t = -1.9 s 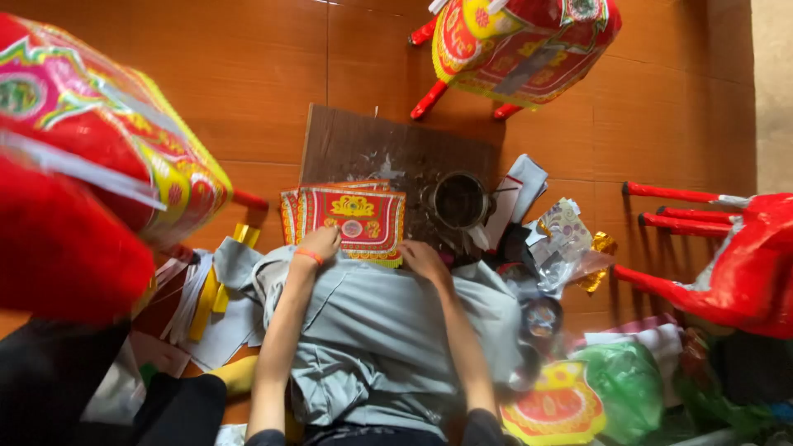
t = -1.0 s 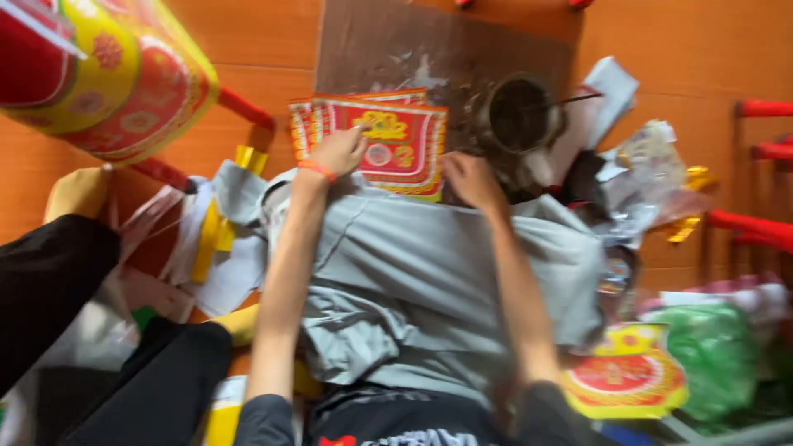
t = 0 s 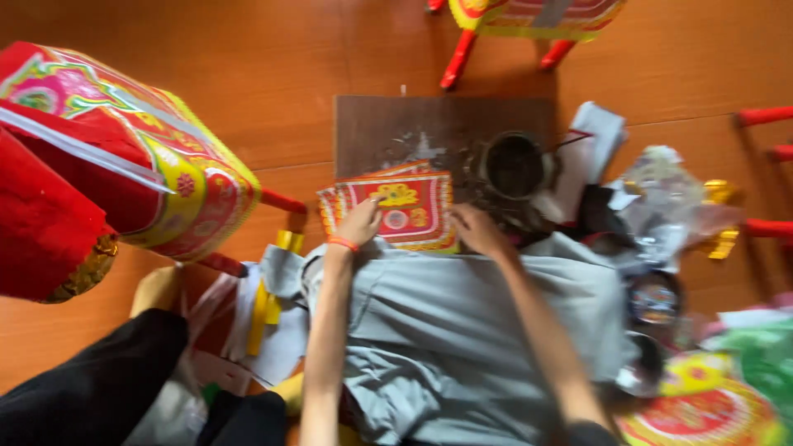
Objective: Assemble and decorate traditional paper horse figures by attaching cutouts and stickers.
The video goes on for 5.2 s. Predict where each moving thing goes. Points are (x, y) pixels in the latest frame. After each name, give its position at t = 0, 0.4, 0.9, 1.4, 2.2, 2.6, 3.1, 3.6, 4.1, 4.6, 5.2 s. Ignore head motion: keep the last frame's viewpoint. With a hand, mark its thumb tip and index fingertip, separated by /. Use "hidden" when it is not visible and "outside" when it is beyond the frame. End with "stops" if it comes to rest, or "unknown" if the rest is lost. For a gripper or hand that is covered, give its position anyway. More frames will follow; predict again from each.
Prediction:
red paper horse with yellow crest: (111, 167) (111, 167) (111, 167) (111, 167) (185, 161) (280, 110) (502, 137) (491, 143) (477, 147) (435, 133) (461, 123)
left hand: (379, 211)/(383, 196) (376, 179)/(375, 158) (223, 285)/(229, 275) (216, 279)/(165, 274) (229, 230)/(225, 230) (315, 192)/(315, 191) (391, 229)/(391, 225) (396, 229)/(396, 221) (399, 240)/(400, 239) (399, 247)/(398, 237) (406, 258)/(408, 241)
right hand: (450, 217)/(447, 208) (468, 202)/(470, 191) (469, 195)/(464, 189) (472, 230)/(461, 224) (503, 214)/(508, 198) (499, 225)/(505, 202) (491, 225)/(498, 202) (492, 228)/(495, 207) (492, 233)/(492, 216) (648, 258)/(644, 251) (600, 304)/(613, 299)

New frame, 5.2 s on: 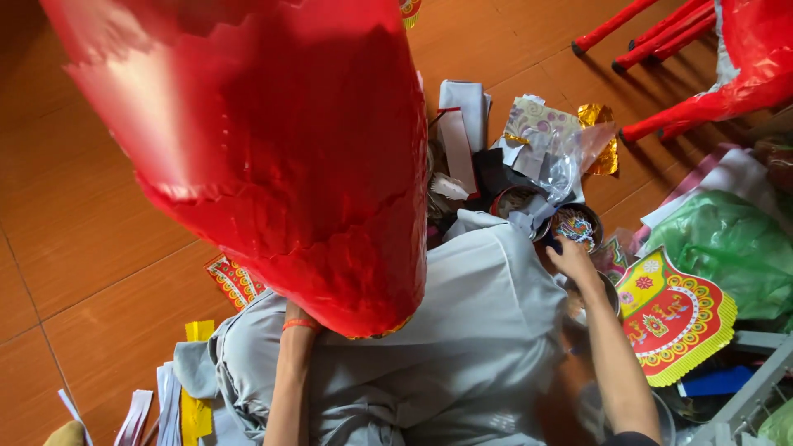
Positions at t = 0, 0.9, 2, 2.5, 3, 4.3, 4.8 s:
red paper horse with yellow crest: (279, 155) (322, 165) (321, 156) (317, 156) (319, 156) (239, 185) (239, 185)
white feathered paper cutout: hidden hidden hidden hidden (456, 196) (472, 204) (467, 204)
left hand: (335, 307)/(330, 288) (331, 302)/(327, 306) (337, 301)/(332, 300) (340, 298)/(335, 299) (337, 299)/(330, 301) (473, 212)/(472, 205) (454, 202)/(434, 182)
right hand: (546, 246)/(556, 234) (443, 191)/(444, 177) (535, 257)/(526, 256) (473, 263)/(469, 257) (464, 220)/(465, 218) (477, 199)/(485, 212) (480, 209)/(488, 217)

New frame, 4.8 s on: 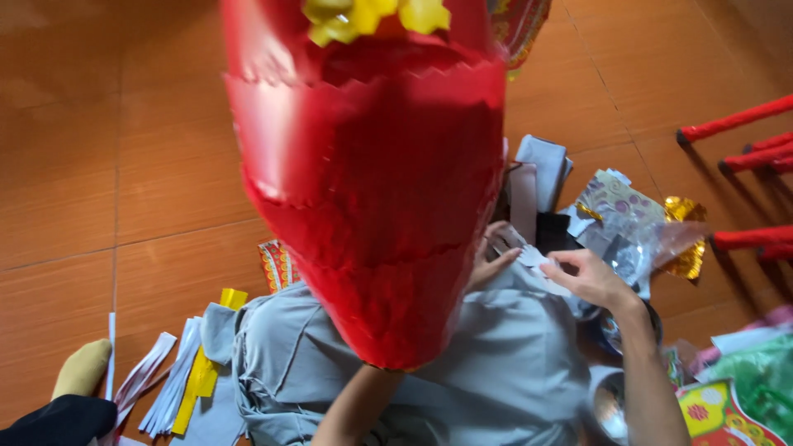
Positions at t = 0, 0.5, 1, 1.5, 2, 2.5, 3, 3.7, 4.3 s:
white feathered paper cutout: (530, 258) (505, 273) (493, 348) (428, 320) (406, 281) (410, 268) (410, 275) (389, 254) (401, 265)
left hand: (518, 252)/(504, 225) (472, 289)/(484, 261) (477, 361)/(466, 346) (393, 437)/(391, 425) outside/(415, 345) outside/(397, 299) outside/(413, 302) outside/(396, 293) (432, 437)/(380, 305)
right hand: (543, 268)/(548, 278) (521, 272)/(521, 260) (522, 343)/(530, 325) (480, 254)/(495, 230) (424, 220)/(466, 166) (423, 220)/(446, 158) (406, 204)/(464, 11) (409, 265)/(440, 50) (440, 301)/(457, 73)

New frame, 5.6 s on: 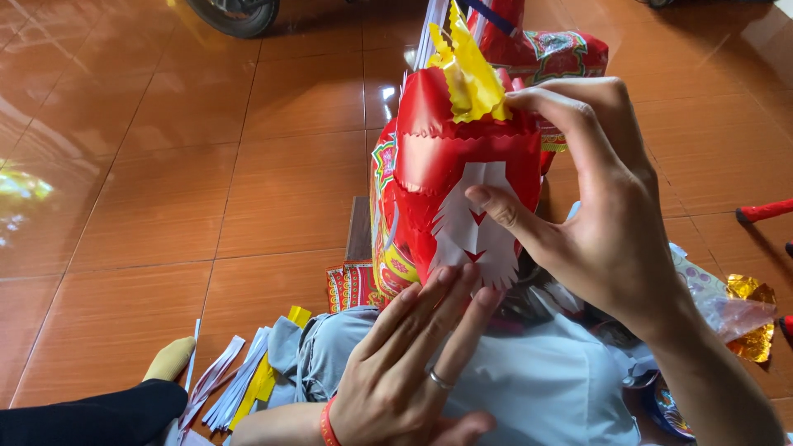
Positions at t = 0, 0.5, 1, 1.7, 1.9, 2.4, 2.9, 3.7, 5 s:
red paper horse with yellow crest: (456, 186) (453, 177) (450, 171) (448, 171) (448, 171) (448, 171) (443, 166) (459, 190) (459, 169)
white feathered paper cutout: (477, 225) (471, 217) (467, 212) (470, 190) stops
left hand: (496, 415)/(480, 288) (496, 419)/(483, 289) (482, 428)/(468, 285) (440, 426)/(456, 354) (354, 343)/(370, 309) (392, 290)/(364, 262) (396, 281)/(388, 280) (398, 291)/(387, 294) (400, 300)/(391, 301)
right hand: (467, 191)/(518, 97) (476, 210)/(522, 92) (484, 274)/(521, 100) (567, 266)/(582, 117) (580, 225)/(586, 146) (513, 267)/(527, 243) (515, 286)/(519, 276) (526, 284)/(525, 282) (593, 286)/(581, 287)

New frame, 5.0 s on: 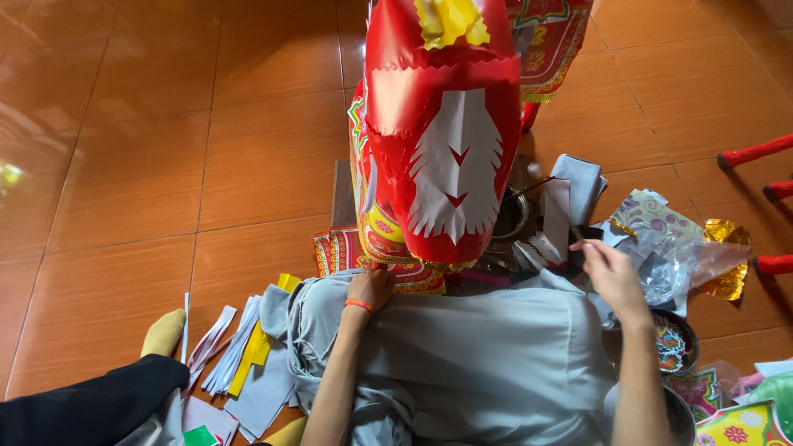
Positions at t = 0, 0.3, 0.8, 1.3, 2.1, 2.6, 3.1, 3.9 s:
red paper horse with yellow crest: (434, 142) (427, 139) (433, 138) (429, 136) (408, 146) (408, 140) (419, 127) (513, 98)
long glue brush with white tip: (570, 227) (600, 186) (586, 250) (570, 259) (506, 239) (529, 215) (539, 189) (515, 235)
right hand: (586, 248)/(574, 249) (642, 266)/(615, 263) (638, 315)/(613, 303) (641, 311)/(617, 296) (627, 309)/(609, 276) (660, 299)/(637, 282) (564, 210)/(561, 210) (572, 225)/(572, 237)

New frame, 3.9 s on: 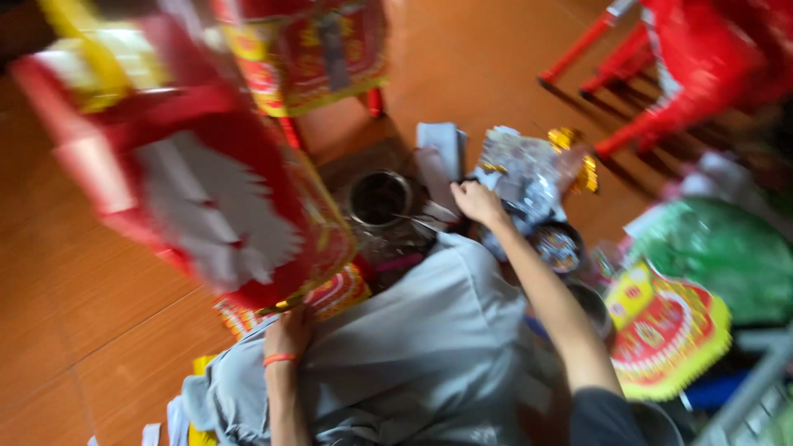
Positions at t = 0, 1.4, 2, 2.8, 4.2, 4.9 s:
red paper horse with yellow crest: (211, 173) (175, 215) (174, 213) (188, 213) (183, 226) (164, 222)
small oval white paper cutout: hidden hidden hidden hidden (572, 295) (520, 253)
left hand: (310, 311)/(307, 313) (306, 305)/(300, 312) (305, 306)/(299, 312) (307, 305)/(298, 312) (307, 309)/(301, 311) (371, 290)/(372, 276)
right hand: (452, 186)/(459, 195) (487, 222)/(485, 218) (498, 226)/(498, 221) (556, 293)/(563, 268) (571, 282)/(575, 285) (526, 239)/(521, 237)

